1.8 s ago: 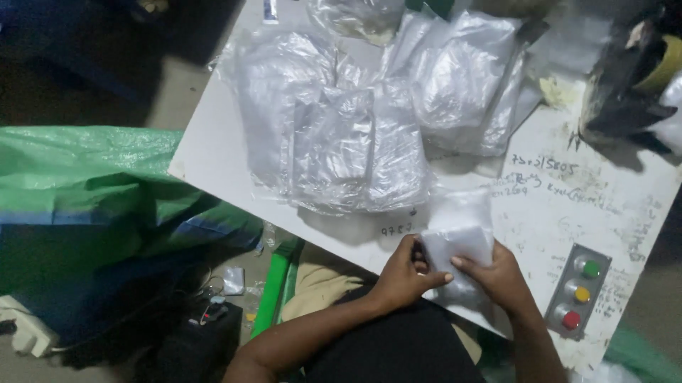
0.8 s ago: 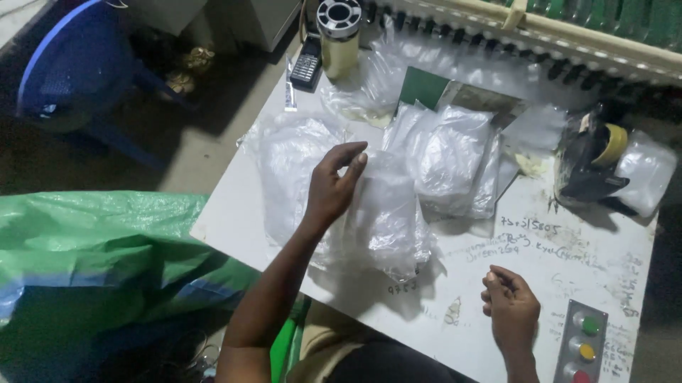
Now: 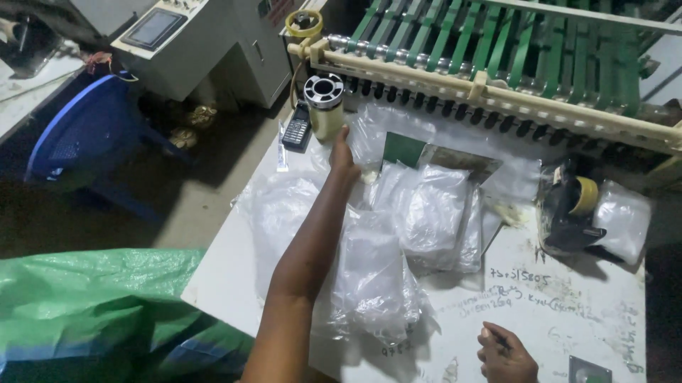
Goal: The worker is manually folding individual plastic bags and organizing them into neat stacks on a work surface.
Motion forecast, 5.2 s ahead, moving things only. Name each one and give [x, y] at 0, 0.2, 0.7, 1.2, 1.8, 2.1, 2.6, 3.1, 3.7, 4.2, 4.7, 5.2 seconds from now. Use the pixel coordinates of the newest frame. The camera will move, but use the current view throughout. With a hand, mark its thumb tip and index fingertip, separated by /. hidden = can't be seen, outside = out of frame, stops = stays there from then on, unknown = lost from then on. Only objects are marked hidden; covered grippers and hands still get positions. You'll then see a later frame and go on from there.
bunch of clear plastic bags: [382, 126] [382, 126] [382, 126] [382, 126] [382, 126] [382, 126] [398, 117] [366, 105] [465, 306] [522, 353] outside [475, 377]
bunch of clear plastic bags: [517, 170] [517, 170] [517, 170] [517, 170] [517, 170] [517, 170] [506, 156] [511, 190] [520, 272] stops
left hand: [348, 126]/[350, 131] [343, 118]/[345, 124] [358, 122]/[357, 128] [350, 113]/[357, 118] [377, 102]/[369, 119] [385, 94]/[373, 119] [401, 96]/[389, 109] [377, 124]/[360, 122] [455, 335]/[448, 285] outside/[501, 348] outside [455, 369]/[451, 335]
right hand: [483, 329]/[484, 328] [484, 326]/[483, 325] [494, 307]/[489, 304] [493, 305]/[491, 300] [537, 256]/[548, 249] [536, 191]/[538, 200] [483, 156]/[507, 169] [522, 211]/[539, 215] outside/[501, 312] outside/[530, 361] outside/[513, 377] outside/[457, 379]

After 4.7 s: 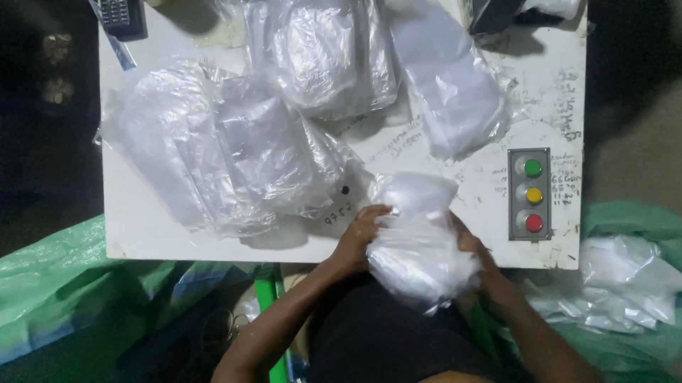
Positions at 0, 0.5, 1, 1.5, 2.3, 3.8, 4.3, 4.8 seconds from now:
bunch of clear plastic bags: [420, 243] [414, 209] [415, 210] [429, 206] [426, 200] [470, 203] [422, 214] [448, 218]
single clear plastic bag: hidden hidden hidden hidden hidden [391, 163] [361, 212] [370, 216]
left hand: [398, 243]/[392, 235] [395, 209]/[388, 179] [413, 200]/[402, 187] [226, 208]/[206, 195] [105, 212]/[111, 205] [376, 199]/[373, 196] [333, 229]/[328, 228] [349, 225]/[349, 221]
right hand: [438, 260]/[457, 193] [406, 258]/[402, 217] [416, 229]/[430, 199] [428, 216]/[430, 191] [432, 205]/[432, 185] [478, 220]/[479, 196] [465, 238]/[418, 210] [454, 236]/[455, 217]

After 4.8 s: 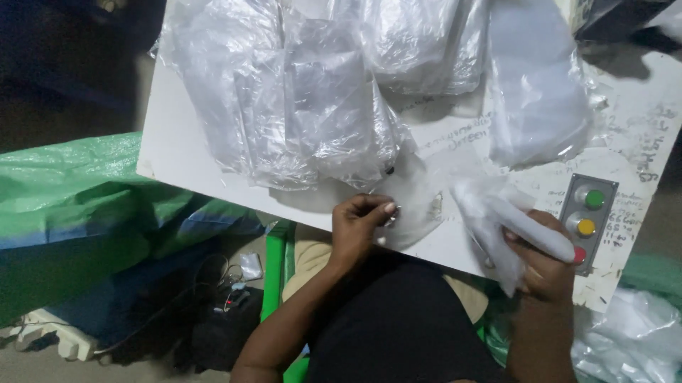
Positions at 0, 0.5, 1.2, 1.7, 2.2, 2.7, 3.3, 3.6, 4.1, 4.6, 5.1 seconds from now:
bunch of clear plastic bags: [501, 226] [581, 259] [463, 219] [489, 193] [479, 161] [449, 214] [440, 230] [415, 243] stops
bunch of clear plastic bags: [535, 85] [535, 85] [535, 85] [535, 85] [535, 85] [535, 85] [535, 100] [517, 154] [625, 130] [503, 173] [494, 169]
single clear plastic bag: [418, 202] [450, 161] [445, 190] [481, 163] [475, 154] [449, 214] [440, 230] [415, 243] stops
left hand: [393, 206]/[393, 202] [423, 192]/[419, 202] [450, 200]/[445, 191] [462, 202]/[464, 199] [481, 237]/[488, 230] [454, 233]/[464, 194] [435, 212]/[436, 192] [488, 199]/[452, 140] [557, 195]/[543, 167] [476, 185]/[462, 176] [465, 179]/[442, 153]
right hand: [502, 246]/[510, 227] [487, 260]/[498, 231] [512, 262]/[480, 218] [496, 206]/[503, 191] [531, 199]/[501, 188] [502, 211]/[452, 199] [542, 104]/[588, 73] [526, 170]/[531, 151] [557, 194]/[560, 173] [500, 223]/[547, 195] [497, 196]/[502, 184]

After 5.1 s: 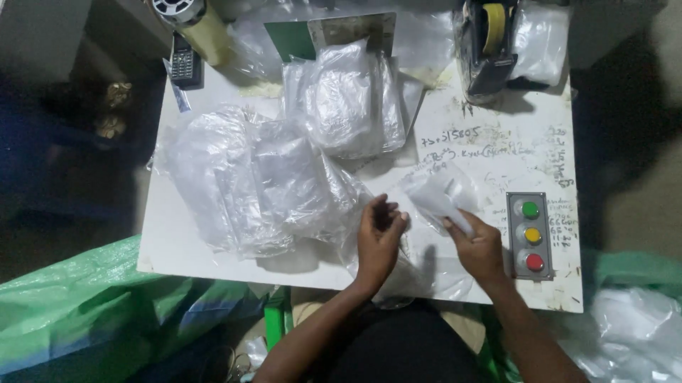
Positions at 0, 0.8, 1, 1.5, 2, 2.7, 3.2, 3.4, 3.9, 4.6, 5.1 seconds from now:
bunch of clear plastic bags: [439, 202] [412, 250] [405, 262] [454, 235] [420, 245] [434, 240] [502, 227] [565, 239] [475, 237] [495, 235] [463, 243]
single clear plastic bag: hidden hidden hidden hidden hidden hidden [392, 226] [454, 233] [444, 210] [450, 214] [429, 246]
left hand: [406, 214]/[387, 197] [413, 252]/[405, 242] [398, 256]/[390, 250] [189, 228]/[183, 229] [183, 229]/[182, 230] [156, 215]/[156, 216] [366, 215]/[403, 224] [414, 220]/[438, 231] [422, 204]/[412, 194] [419, 214]/[414, 208] [423, 225]/[416, 225]
right hand: [445, 223]/[447, 213] [427, 254]/[426, 241] [419, 264]/[416, 239] [484, 230]/[463, 236] [428, 249]/[428, 234] [442, 260]/[441, 240] [508, 234]/[518, 218] [572, 251]/[581, 254] [486, 259]/[474, 235] [484, 237]/[486, 221] [467, 248]/[471, 237]

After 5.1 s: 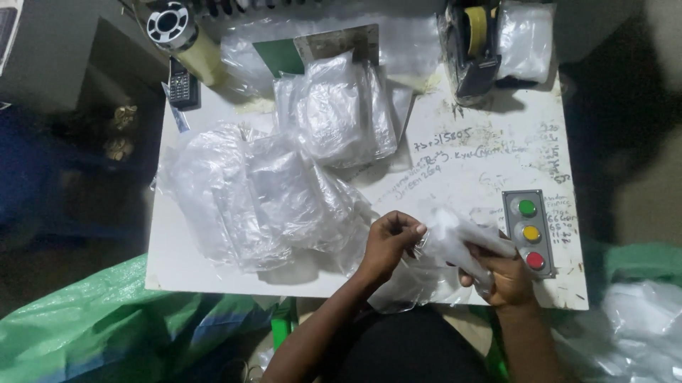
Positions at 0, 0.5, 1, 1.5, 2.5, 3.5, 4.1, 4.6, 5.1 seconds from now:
bunch of clear plastic bags: [464, 243] [438, 255] [456, 246] [459, 225] [432, 220] [450, 238] [340, 209] [282, 184] [284, 190]
single clear plastic bag: [432, 247] [434, 218] [448, 217] [437, 202] [428, 214] [450, 238] [340, 209] [282, 184] [284, 190]
left hand: [424, 226]/[417, 227] [426, 232]/[410, 233] [408, 237]/[418, 225] [418, 240]/[417, 227] [451, 277]/[462, 254] [428, 233]/[422, 200] [317, 219]/[300, 200] [315, 201]/[287, 175] [319, 243]/[312, 233]
right hand: [469, 247]/[472, 236] [450, 263]/[446, 246] [475, 245]/[465, 242] [471, 232]/[471, 219] [478, 243]/[457, 251] [446, 237]/[453, 216] [412, 253]/[408, 241] [450, 228]/[448, 219] [446, 194]/[449, 188]

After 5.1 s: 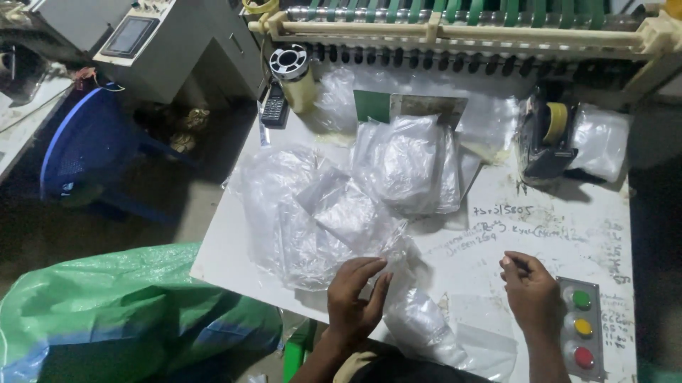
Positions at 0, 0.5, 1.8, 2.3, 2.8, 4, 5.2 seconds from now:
bunch of clear plastic bags: [341, 96] [341, 96] [354, 94] [332, 74] [305, 160] [488, 338] [488, 300]
bunch of clear plastic bags: [490, 117] [490, 117] [480, 123] [486, 136] [501, 204] stops
left hand: [387, 275]/[384, 264] [305, 171]/[290, 149] [356, 91]/[346, 100] [334, 89]/[318, 76] [304, 183]/[287, 157] [439, 270]/[459, 284] [442, 307]/[447, 297]
right hand: [505, 262]/[507, 257] [501, 221]/[500, 217] [474, 121]/[488, 120] [493, 162]/[503, 146] [471, 265]/[493, 211] [543, 313]/[543, 335] [508, 327]/[514, 327]

